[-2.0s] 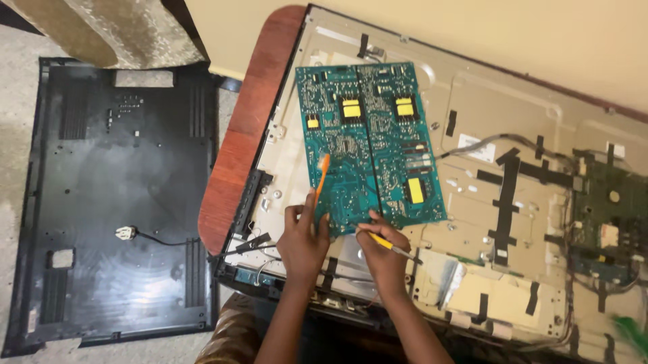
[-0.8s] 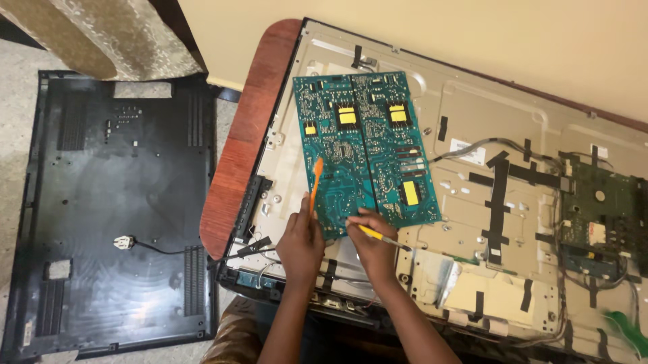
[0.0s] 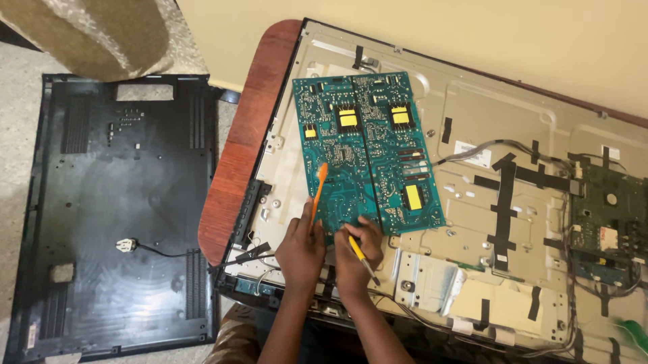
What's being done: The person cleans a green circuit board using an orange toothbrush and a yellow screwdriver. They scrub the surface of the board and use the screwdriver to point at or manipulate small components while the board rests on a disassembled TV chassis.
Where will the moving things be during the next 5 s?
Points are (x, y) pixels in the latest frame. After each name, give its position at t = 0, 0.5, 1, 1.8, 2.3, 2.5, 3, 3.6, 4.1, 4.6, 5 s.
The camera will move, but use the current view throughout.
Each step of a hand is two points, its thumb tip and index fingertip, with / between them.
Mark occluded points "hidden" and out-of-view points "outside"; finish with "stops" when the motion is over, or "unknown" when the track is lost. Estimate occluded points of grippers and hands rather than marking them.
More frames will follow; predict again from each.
orange toothbrush: (318, 193) (319, 193) (317, 193) (346, 257) (342, 258) (338, 256) (328, 249) (344, 265) (325, 272) (302, 195) (312, 186)
yellow screwdriver: (359, 253) (357, 253) (356, 251) (401, 237) (405, 233) (404, 233) (403, 233) (400, 231) (393, 253) (377, 247) (361, 245)
left hand: (319, 222)/(309, 198) (319, 222)/(309, 198) (319, 223)/(309, 199) (330, 292)/(332, 254) (312, 293)/(318, 256) (310, 290)/(317, 253) (314, 292)/(317, 253) (327, 299)/(331, 262) (303, 295)/(300, 264) (307, 230)/(293, 205) (320, 216)/(302, 188)
right hand: (343, 233)/(350, 229) (341, 230)/(348, 228) (340, 229)/(346, 224) (370, 221)/(372, 214) (371, 220)/(372, 214) (371, 221)/(372, 214) (370, 220)/(371, 215) (369, 220)/(370, 214) (365, 235)/(367, 228) (351, 233)/(355, 228) (342, 237)/(347, 227)

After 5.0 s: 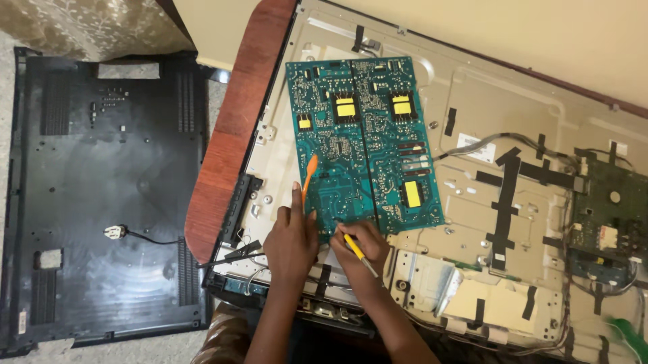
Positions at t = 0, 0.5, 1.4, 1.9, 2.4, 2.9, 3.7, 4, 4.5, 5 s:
orange toothbrush: (306, 184) (292, 182) (300, 198) stops
yellow screwdriver: (356, 250) (357, 246) (359, 260) (358, 250) (359, 245) (357, 247) (356, 246) (357, 242) (378, 252) (354, 259)
left hand: (314, 216)/(296, 186) (320, 221)/(276, 189) (318, 227)/(292, 203) (317, 227)/(293, 204) stops

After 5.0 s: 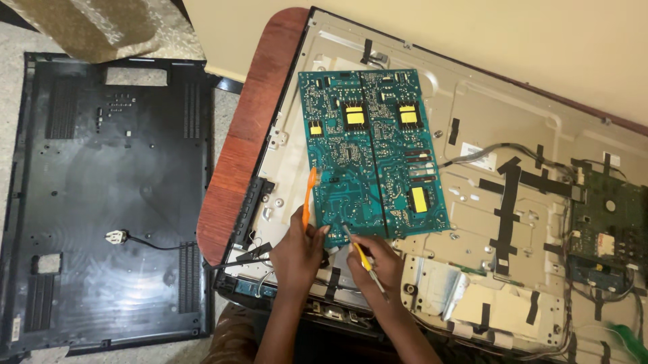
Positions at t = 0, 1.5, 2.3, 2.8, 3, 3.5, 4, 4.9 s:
orange toothbrush: (308, 198) (303, 192) (303, 191) (327, 224) (327, 241) (311, 233) (342, 257) (308, 197)
yellow screwdriver: (362, 258) (359, 240) (361, 245) (391, 226) (390, 228) (388, 229) (391, 233) (362, 258)
left hand: (327, 229)/(303, 209) (322, 227)/(298, 208) (324, 222)/(299, 201) (322, 266)/(322, 227) (315, 280)/(323, 247) (304, 269)/(306, 249) (320, 295)/(335, 268) (316, 223)/(297, 203)
right hand: (352, 249)/(355, 235) (344, 232)/(346, 222) (347, 235)/(346, 224) (379, 220)/(377, 210) (377, 222)/(376, 212) (379, 226)/(377, 215) (379, 227)/(377, 216) (348, 240)/(352, 232)

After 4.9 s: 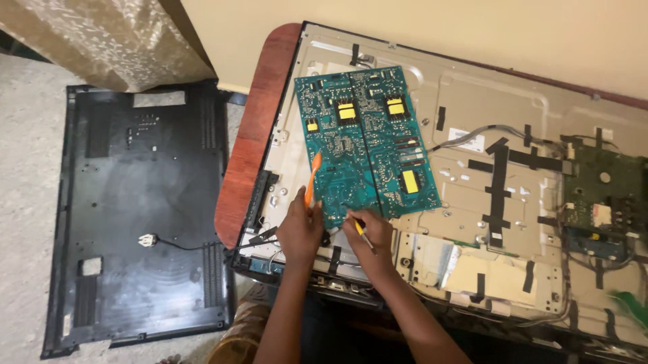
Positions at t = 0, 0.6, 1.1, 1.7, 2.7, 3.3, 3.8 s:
yellow screwdriver: (359, 229) (360, 230) (360, 229) (359, 230) (362, 213) stops
left hand: (319, 202)/(302, 186) (321, 201)/(287, 182) (321, 203)/(287, 183) (321, 202)/(286, 181) (323, 200)/(289, 181) (322, 200)/(294, 181) (322, 198)/(298, 181)
right hand: (346, 213)/(350, 207) (346, 218)/(348, 211) (348, 219)/(349, 211) (345, 218)/(348, 209) (344, 205)/(351, 201) (342, 201)/(350, 197) (342, 196)/(351, 195)

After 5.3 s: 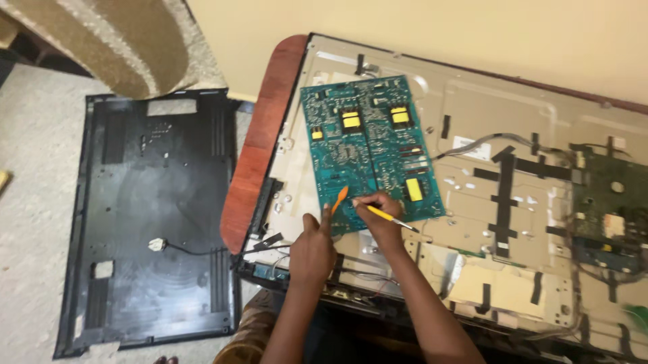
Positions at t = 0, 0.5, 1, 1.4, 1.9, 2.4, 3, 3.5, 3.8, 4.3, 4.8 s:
orange toothbrush: (335, 205) (327, 216) (327, 219) (323, 208) (330, 191) (323, 186) (322, 185) (324, 186) stops
yellow screwdriver: (385, 215) (400, 211) (398, 230) (405, 219) (393, 210) (397, 211) (391, 209) stops
left hand: (325, 239)/(325, 206) (322, 252)/(321, 218) (316, 251)/(320, 220) (319, 227)/(312, 210) (323, 213)/(320, 196) (319, 207)/(313, 193) (320, 205)/(314, 192) stops
right hand: (357, 202)/(361, 202) (368, 198)/(371, 197) (375, 219)/(379, 214) (378, 221)/(375, 216) (370, 217)/(370, 214) (371, 216)/(373, 215) (367, 216)/(368, 213) (367, 216)/(368, 212) (366, 215)/(367, 212) stops

